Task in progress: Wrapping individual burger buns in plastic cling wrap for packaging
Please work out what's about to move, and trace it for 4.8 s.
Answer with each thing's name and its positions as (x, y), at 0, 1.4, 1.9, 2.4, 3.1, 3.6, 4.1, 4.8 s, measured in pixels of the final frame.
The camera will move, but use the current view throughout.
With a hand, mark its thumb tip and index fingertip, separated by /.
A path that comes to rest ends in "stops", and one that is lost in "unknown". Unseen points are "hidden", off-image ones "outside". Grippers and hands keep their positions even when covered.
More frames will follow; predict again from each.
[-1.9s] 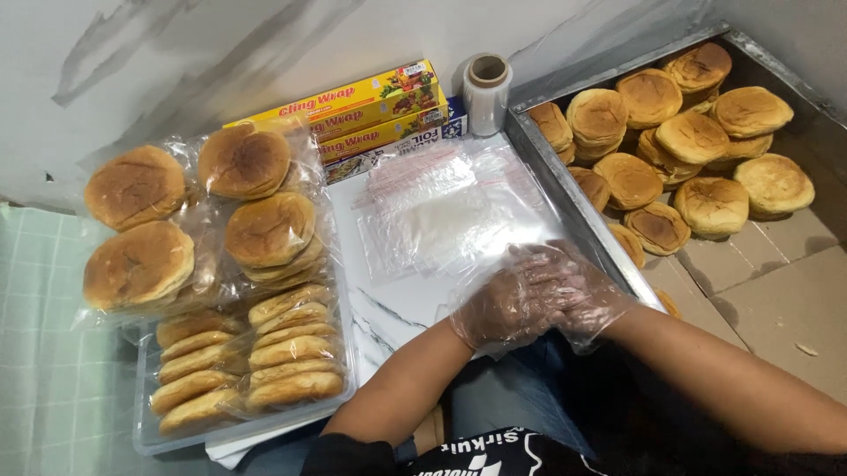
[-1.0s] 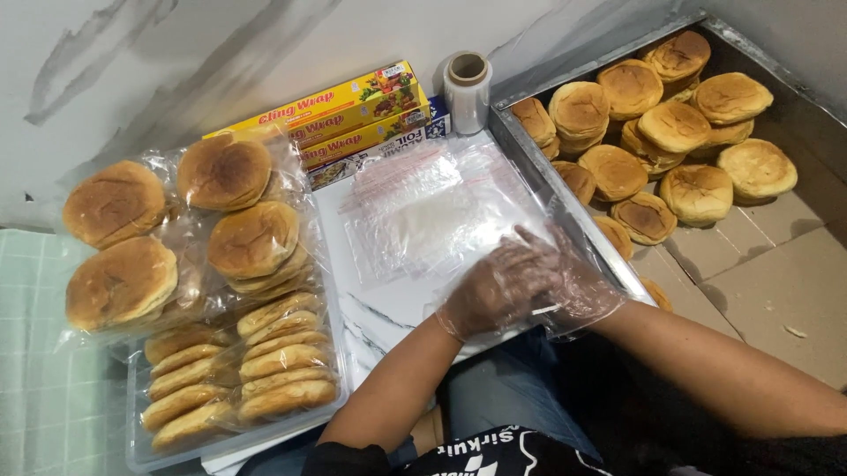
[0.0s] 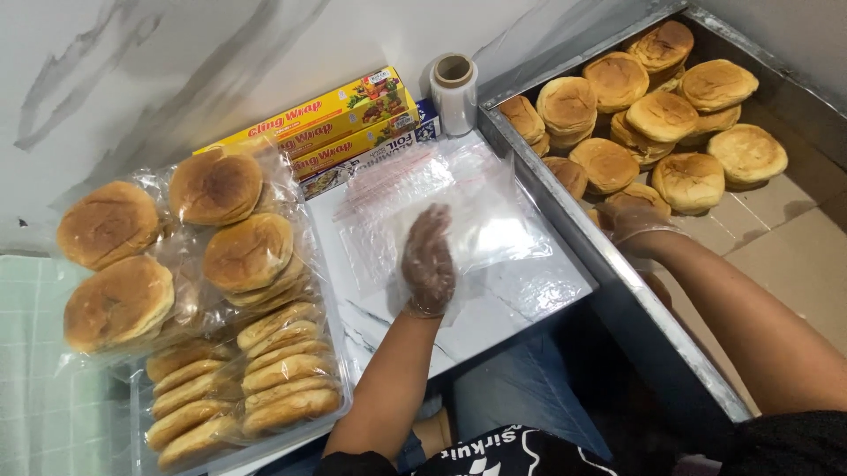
golden burger bun: (598, 222) (529, 262) (506, 250) (491, 235) (496, 235) (487, 258) (448, 223) (494, 245)
clear plastic bag: (487, 235) (482, 242) (493, 259) (496, 255) (499, 249) (491, 270) (462, 236) (495, 259)
left hand: (442, 240)/(445, 219) (466, 238)/(476, 215) (490, 261)/(512, 228) (530, 305)/(557, 267) (463, 219)/(460, 212) (472, 228)/(474, 213) (416, 208)/(414, 217) (462, 221)/(438, 198)
right hand: (592, 240)/(594, 212) (547, 250)/(536, 232) (514, 259)/(507, 233) (535, 250)/(523, 241) (514, 242)/(518, 216) (514, 262)/(512, 221) (524, 266)/(527, 212) (548, 239)/(530, 204)

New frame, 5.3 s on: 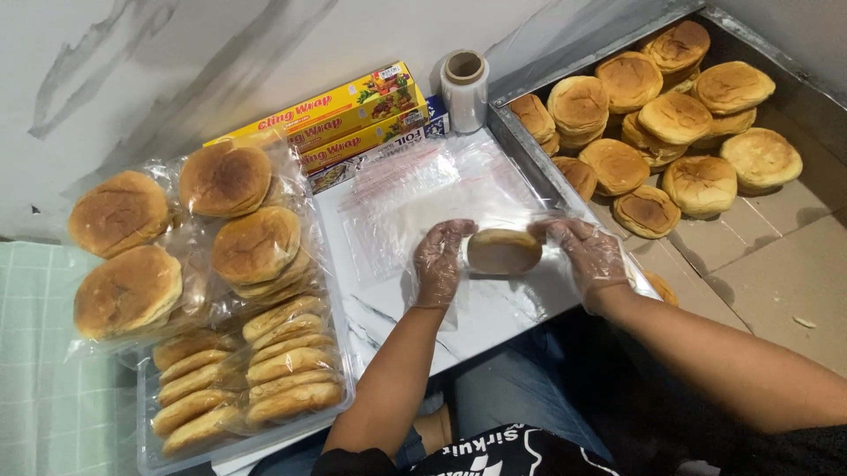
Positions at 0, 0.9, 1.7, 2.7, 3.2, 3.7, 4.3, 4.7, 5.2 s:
golden burger bun: (503, 251) (494, 271) (477, 266) (513, 248) (496, 239) (498, 243) (494, 233) (363, 276) (198, 152)
clear plastic bag: (503, 262) (496, 270) (482, 270) (517, 255) (501, 242) (504, 246) (497, 234) (369, 272) (194, 151)
left hand: (459, 219)/(469, 220) (441, 229)/(430, 226) (420, 228)/(416, 236) (495, 233)/(494, 228) (478, 226)/(471, 229) (481, 226)/(473, 231) (479, 228)/(465, 226) (335, 260)/(334, 257) (146, 133)/(148, 161)
right hand: (543, 217)/(538, 214) (549, 241)/(537, 232) (510, 275)/(523, 264) (562, 229)/(549, 222) (543, 226)/(542, 227) (544, 222)/(548, 227) (519, 299)/(517, 303) stops

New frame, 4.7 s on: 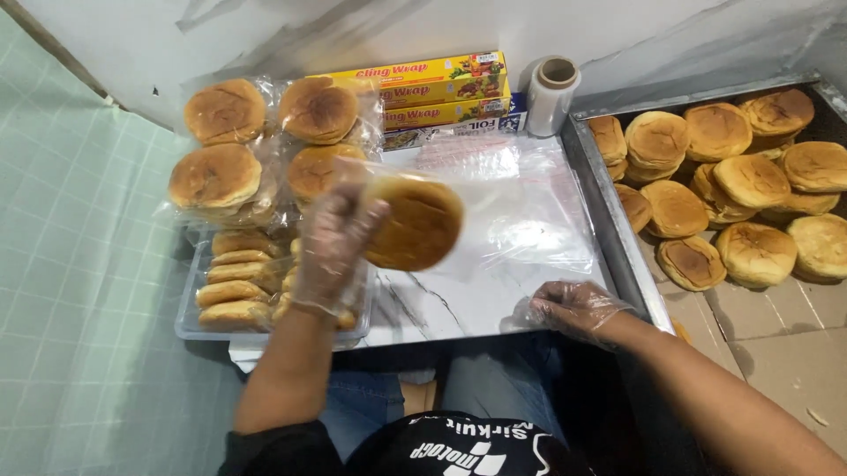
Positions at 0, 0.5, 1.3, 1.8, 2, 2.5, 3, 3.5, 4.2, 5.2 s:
golden burger bun: (410, 222) (301, 81) (309, 96) stops
clear plastic bag: (417, 221) (298, 80) (312, 96) stops
clear plastic bag: hidden hidden hidden (521, 220) (521, 220) (521, 220) (523, 223) (524, 223) (524, 224) (535, 265)
left hand: (395, 196)/(393, 196) (268, 51)/(259, 77) (447, 124)/(406, 79) (539, 235)/(533, 194) (526, 237)/(519, 203) (534, 247)/(522, 203) (513, 216)/(513, 211) (510, 218)/(508, 218) (514, 211)/(507, 212) (553, 268)/(548, 265)
right hand: (535, 301)/(532, 304) (537, 297)/(538, 305) (536, 305)/(535, 307) (535, 309)/(535, 311) (536, 310)/(537, 313) (531, 313)/(535, 315) (528, 311)/(533, 316) (530, 312)/(537, 317) (527, 310)/(534, 315) (580, 256)/(582, 233)

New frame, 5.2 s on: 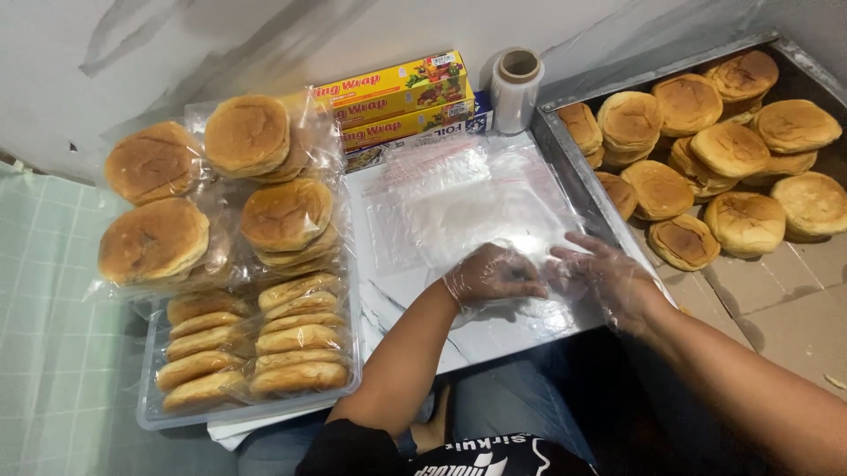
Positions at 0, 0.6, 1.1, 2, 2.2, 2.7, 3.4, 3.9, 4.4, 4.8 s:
clear plastic bag: (527, 280) (540, 268) (539, 276) (524, 296) (528, 302) (525, 289) (522, 285) (519, 285) (540, 275) (540, 275)
left hand: (548, 283)/(541, 278) (516, 221)/(515, 229) (524, 239)/(522, 237) (525, 247)/(528, 244) (525, 247)/(526, 243) (521, 252)/(522, 247) (530, 243)/(527, 234) (531, 241)/(528, 235) (545, 294)/(551, 245) (540, 285)/(563, 238)
right hand: (572, 262)/(569, 235) (574, 262)/(575, 228) (563, 272)/(570, 253) (554, 278)/(556, 253) (551, 282)/(549, 254) (546, 281)/(566, 229) (549, 281)/(548, 236) (538, 293)/(542, 230) (587, 253)/(612, 207) (579, 245)/(586, 225)

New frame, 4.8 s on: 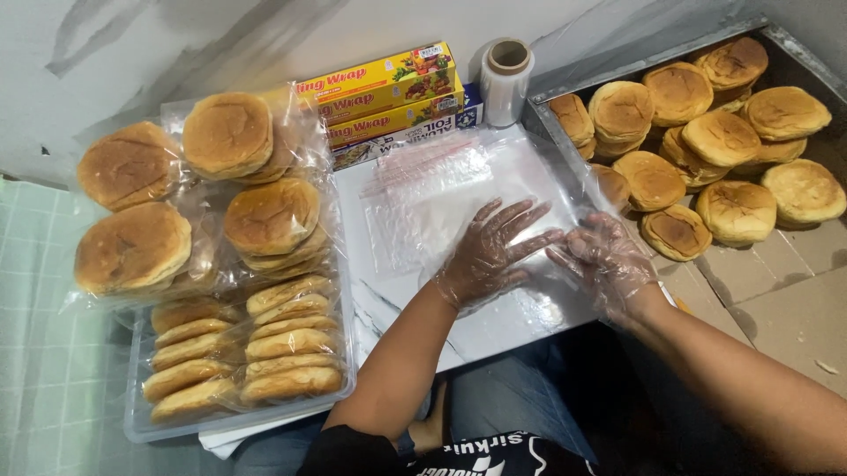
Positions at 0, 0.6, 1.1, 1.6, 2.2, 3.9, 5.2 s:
golden burger bun with creased top: (736, 210) (736, 210) (736, 210) (736, 210) (736, 210) (736, 206) (603, 277)
clear plastic bag: (536, 271) (538, 271) (532, 272) (531, 284) (521, 279) (521, 252) (515, 246)
left hand: (535, 281)/(558, 233) (544, 290)/(544, 213) (528, 253)/(547, 222) (552, 306)/(587, 285) (520, 253)/(546, 234) (495, 225)/(502, 199) (498, 228)/(507, 199)
right hand: (574, 239)/(580, 219) (547, 296)/(549, 230) (543, 282)/(538, 236) (550, 274)/(549, 234) (532, 287)/(525, 264) (774, 199)/(761, 200) (633, 270)/(617, 238)

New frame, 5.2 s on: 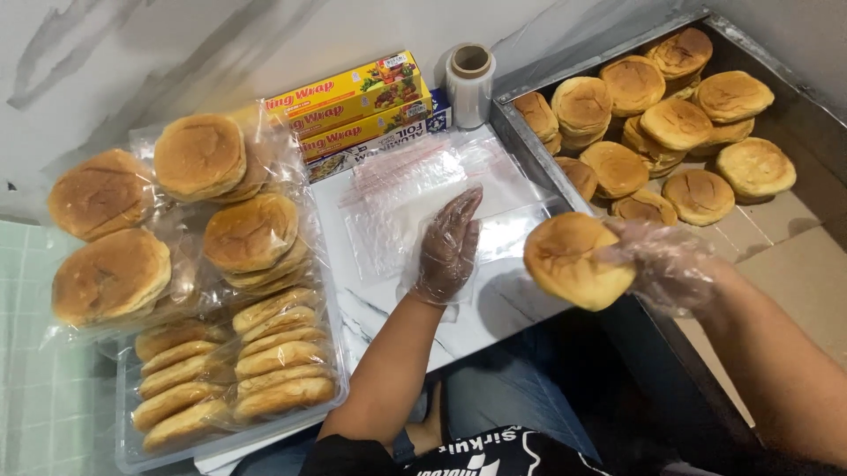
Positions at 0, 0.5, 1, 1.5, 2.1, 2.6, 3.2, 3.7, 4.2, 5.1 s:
golden burger bun with creased top: (578, 260) (529, 233) (511, 221) (517, 214) (514, 220) (528, 208) (517, 217) (507, 227) (523, 210) (523, 214)
clear plastic bag: (492, 238) (511, 250) (513, 242) (514, 243) (513, 245) (524, 227) (516, 237) (507, 238) (518, 227) (518, 234)
left hand: (475, 222)/(480, 194) (505, 249)/(522, 221) (537, 269)/(554, 238) (455, 210)/(419, 177) (468, 207)/(463, 185) (504, 242)/(489, 205) (532, 283)/(518, 247) (495, 242)/(481, 203) (534, 283)/(520, 252) (539, 298)/(531, 269)
right hand: (604, 251)/(589, 223) (559, 248)/(546, 223) (535, 258)/(530, 224) (540, 244)/(540, 211) (533, 245)/(533, 220) (533, 234)/(537, 203) (531, 244)/(536, 210) (520, 258)/(528, 213) (540, 247)/(541, 207) (531, 242)/(558, 190)

